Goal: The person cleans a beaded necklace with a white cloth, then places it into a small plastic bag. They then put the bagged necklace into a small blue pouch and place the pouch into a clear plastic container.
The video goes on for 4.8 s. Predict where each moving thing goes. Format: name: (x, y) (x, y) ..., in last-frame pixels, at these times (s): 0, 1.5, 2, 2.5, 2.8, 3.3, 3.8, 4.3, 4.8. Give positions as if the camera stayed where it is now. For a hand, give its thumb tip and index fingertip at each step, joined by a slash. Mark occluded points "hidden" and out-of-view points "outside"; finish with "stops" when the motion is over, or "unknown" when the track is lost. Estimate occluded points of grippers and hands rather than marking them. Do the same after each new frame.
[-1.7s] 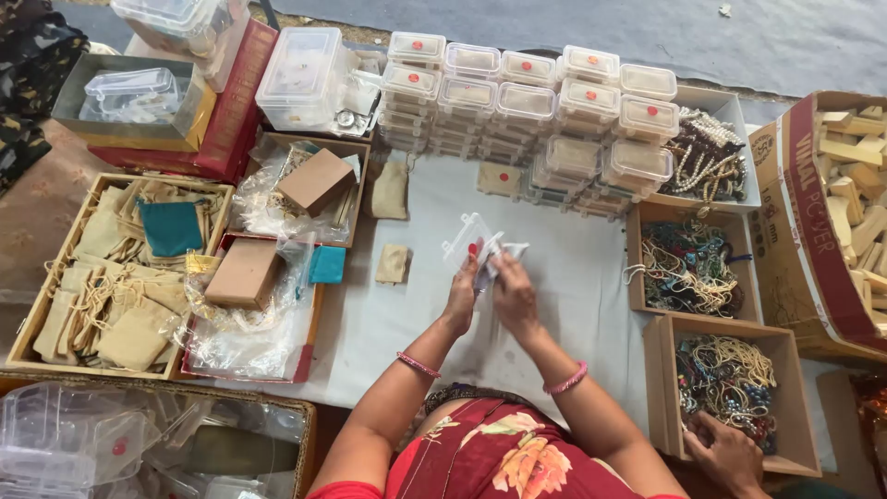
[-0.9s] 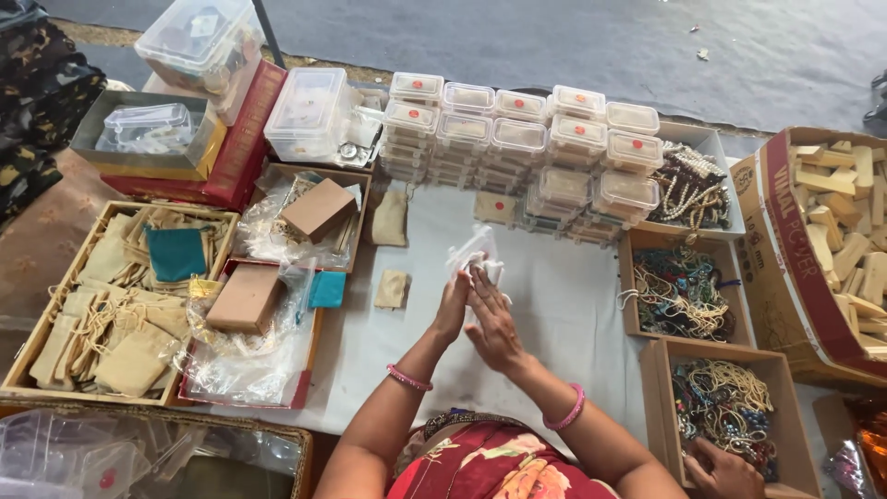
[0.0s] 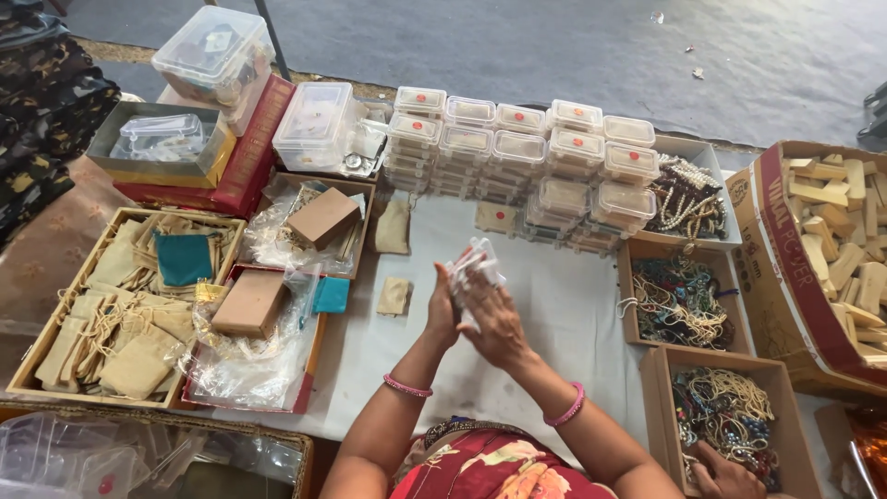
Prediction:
small clear plastic container with red sticker: (463, 270) (479, 270) (469, 327) (472, 325) (470, 321) (470, 321) (470, 321) (473, 328) (473, 340)
white cloth: (480, 268) (492, 259) (483, 314) (470, 336) (527, 308) (539, 284) stops
small folded beige pouch: (395, 295) (395, 295) (395, 295) (395, 295) (390, 301) (471, 320) (479, 337) (469, 335) (471, 331)
left hand: (434, 263)/(473, 247) (459, 276)/(475, 258) (463, 296)/(430, 274) (475, 374)/(462, 318) (405, 315)/(377, 295) (471, 347)/(472, 319) (464, 352)/(466, 344) (472, 378)/(455, 323) (476, 398)/(450, 325)
right hand: (456, 325)/(463, 284) (485, 285)/(492, 264) (493, 340)/(487, 323) (491, 348)/(478, 340) (527, 345)/(541, 312) (486, 337)/(487, 317) (499, 331)/(500, 328) (479, 373)/(482, 365) (498, 361)/(500, 348)

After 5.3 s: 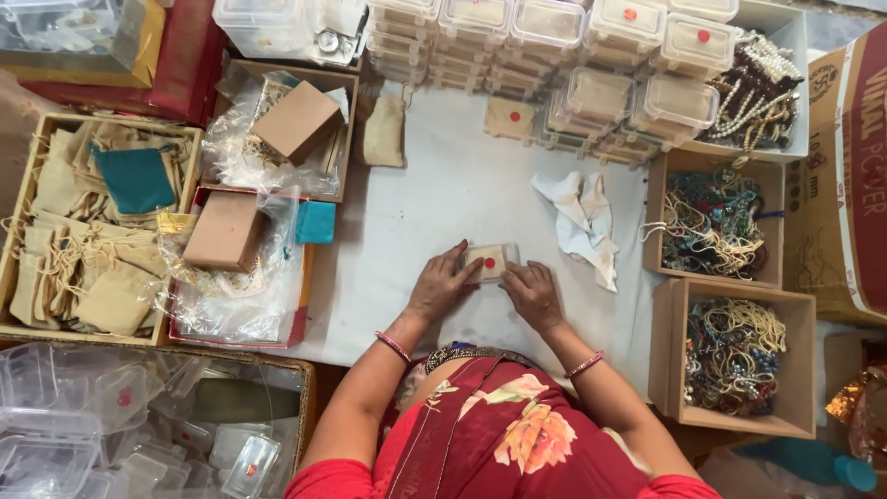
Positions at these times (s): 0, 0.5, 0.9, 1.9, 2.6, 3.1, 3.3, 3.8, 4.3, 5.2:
small clear plastic container with red sticker: (488, 263) (489, 235) (513, 112) (513, 120) stops
small folded beige pouch: (485, 263) (485, 235) hidden hidden hidden hidden hidden hidden hidden hidden
blue beaded necklace: hidden hidden hidden hidden (706, 201) (737, 221) (785, 219) (836, 205) (481, 269) (466, 248)
left hand: (476, 288)/(482, 257) (474, 292)/(466, 250) (476, 277)/(467, 241) (467, 271)/(460, 243) (474, 275)/(470, 247) (474, 277)/(470, 249) (473, 279)/(468, 250) (472, 284)/(472, 254) (447, 289)/(447, 269) (443, 234)/(441, 232)
right hand: (502, 285)/(504, 272) (495, 249)/(490, 238) (516, 124)/(512, 117) (739, 226)/(750, 216) (726, 218)/(718, 201) (755, 236)/(787, 235) (845, 202)/(874, 208) (851, 150)/outside (558, 236)/(572, 211) (568, 292)/(561, 291)

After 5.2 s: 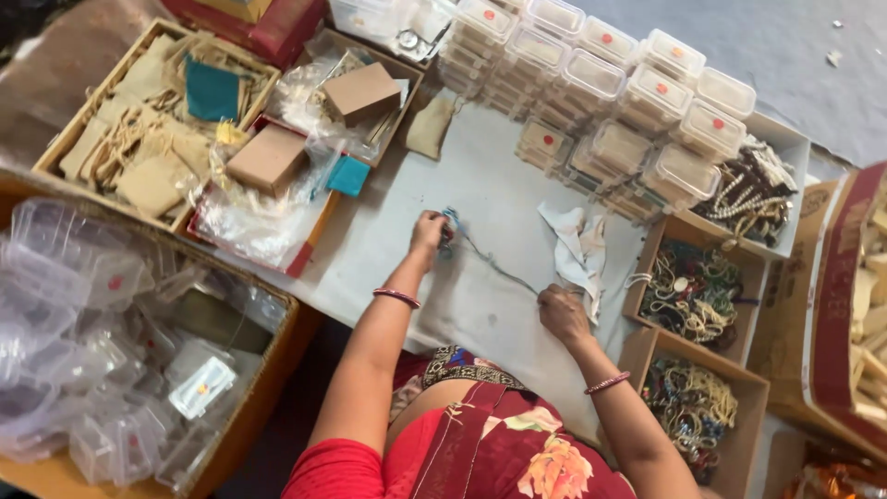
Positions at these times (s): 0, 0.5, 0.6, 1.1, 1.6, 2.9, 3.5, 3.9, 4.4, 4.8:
white cloth: (578, 249) (575, 238) (573, 236) (414, 212) (531, 212) (480, 206) (445, 193) (539, 201) (485, 196) (615, 254)
blue beaded necklace: (464, 236) (449, 256) (448, 253) (486, 251) (444, 241) (446, 227) (437, 232) (452, 229) (449, 227) (457, 232)
left hand: (448, 218)/(447, 217) (413, 252)/(399, 234) (420, 251)/(409, 227) (416, 257)/(413, 244) (411, 250)/(415, 231) (409, 249)/(422, 228) (409, 252)/(417, 232) (409, 250)/(420, 224) stops
right hand: (545, 303)/(538, 301) (571, 279)/(578, 251) (566, 276)/(569, 254) (444, 262)/(423, 240) (527, 251)/(525, 238) (509, 255)/(499, 231) (451, 242)/(454, 219) (534, 236)/(538, 227) (507, 253)/(497, 229) (589, 280)/(596, 270)

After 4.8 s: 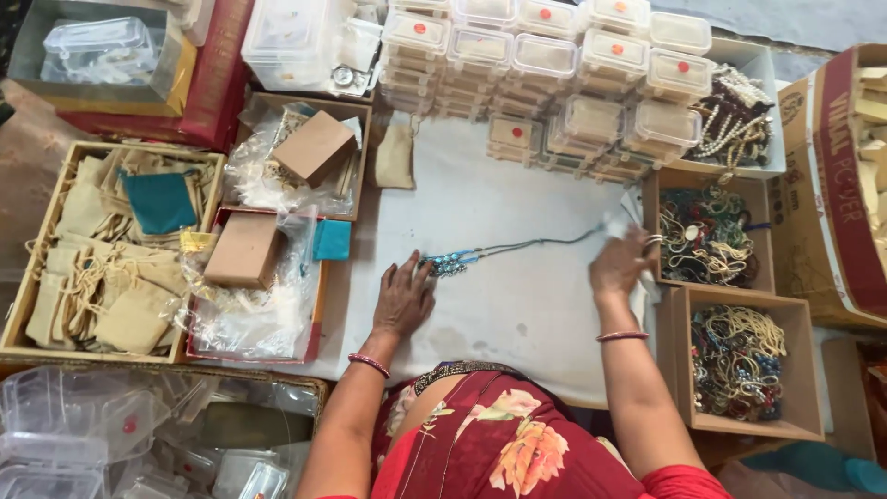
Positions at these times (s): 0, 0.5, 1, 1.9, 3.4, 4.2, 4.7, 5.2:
white cloth: (628, 230) (631, 265) (631, 265) (631, 265) (434, 235) (607, 245) (607, 245) (599, 242)
blue beaded necklace: (464, 258) (451, 266) (519, 260) (484, 265) (500, 232) (484, 245) stops
left hand: (428, 292)/(429, 263) (494, 269)/(492, 251) (543, 256)/(543, 235) (418, 249)/(414, 243) (422, 280)/(415, 267) (418, 281)/(411, 253) stops
right hand: (606, 256)/(609, 243) (502, 265)/(503, 255) (541, 244)/(544, 215) (569, 237)/(528, 227) (443, 263)/(423, 248) (523, 247)/(524, 225) (519, 268)/(524, 250) (614, 263)/(622, 262)

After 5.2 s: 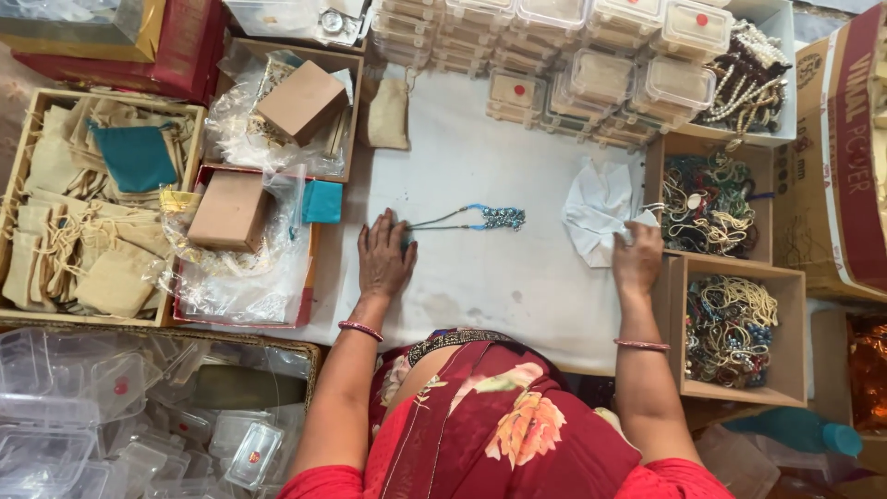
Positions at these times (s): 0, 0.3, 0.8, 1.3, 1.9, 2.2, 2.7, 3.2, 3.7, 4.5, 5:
white cloth: (601, 211) (582, 201) (509, 185) (491, 211) (484, 220) (486, 228) (534, 225) (489, 210) (508, 203) (484, 210) (601, 205)
blue beaded necklace: (485, 218) (487, 216) (468, 223) (409, 239) (524, 231) (525, 234) (503, 232) (529, 214) (535, 209) (520, 213) (510, 212)
left hand: (414, 244)/(404, 225) (414, 244)/(405, 221) (414, 244)/(407, 219) (498, 249)/(490, 210) (467, 224)/(451, 200) (464, 221)/(459, 196) (425, 253)/(408, 215) (427, 257)/(421, 222) (435, 272)/(428, 225) (436, 266)/(426, 225) (438, 257)/(423, 214)
right hand: (614, 234)/(623, 232) (567, 224)/(572, 220) (511, 245)/(512, 220) (520, 243)/(516, 226) (527, 235)/(528, 207) (476, 245)/(480, 208) (550, 249)/(535, 232) (464, 251)/(467, 224) (490, 231)/(490, 217) (476, 230)/(448, 224) (585, 220)/(573, 194)

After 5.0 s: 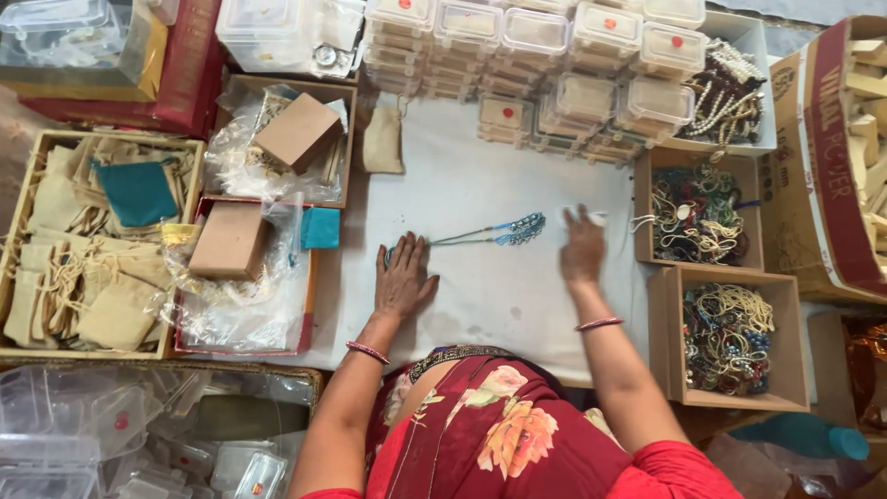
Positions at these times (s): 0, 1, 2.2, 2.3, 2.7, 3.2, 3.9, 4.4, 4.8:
white cloth: (593, 220) (548, 229) (571, 210) (573, 211) (549, 216) (494, 227) (502, 244) (495, 232) (528, 226)
blue beaded necklace: (504, 231) (496, 232) (497, 223) (496, 224) (497, 224) (517, 216) (478, 229) (532, 224) (489, 244)
left hand: (436, 278)/(419, 236) (429, 267)/(414, 237) (428, 267)/(417, 239) (428, 266)/(415, 232) (428, 266)/(419, 239) (429, 266)/(418, 239) (421, 265)/(417, 250) (474, 285)/(472, 255) (469, 283)/(463, 256)
right hand: (578, 235)/(565, 210) (540, 250)/(527, 229) (553, 231)/(542, 212) (563, 230)/(555, 209) (544, 243)/(534, 224) (499, 252)/(477, 234) (505, 262)/(495, 258) (507, 255)/(485, 243) (533, 246)/(520, 234)

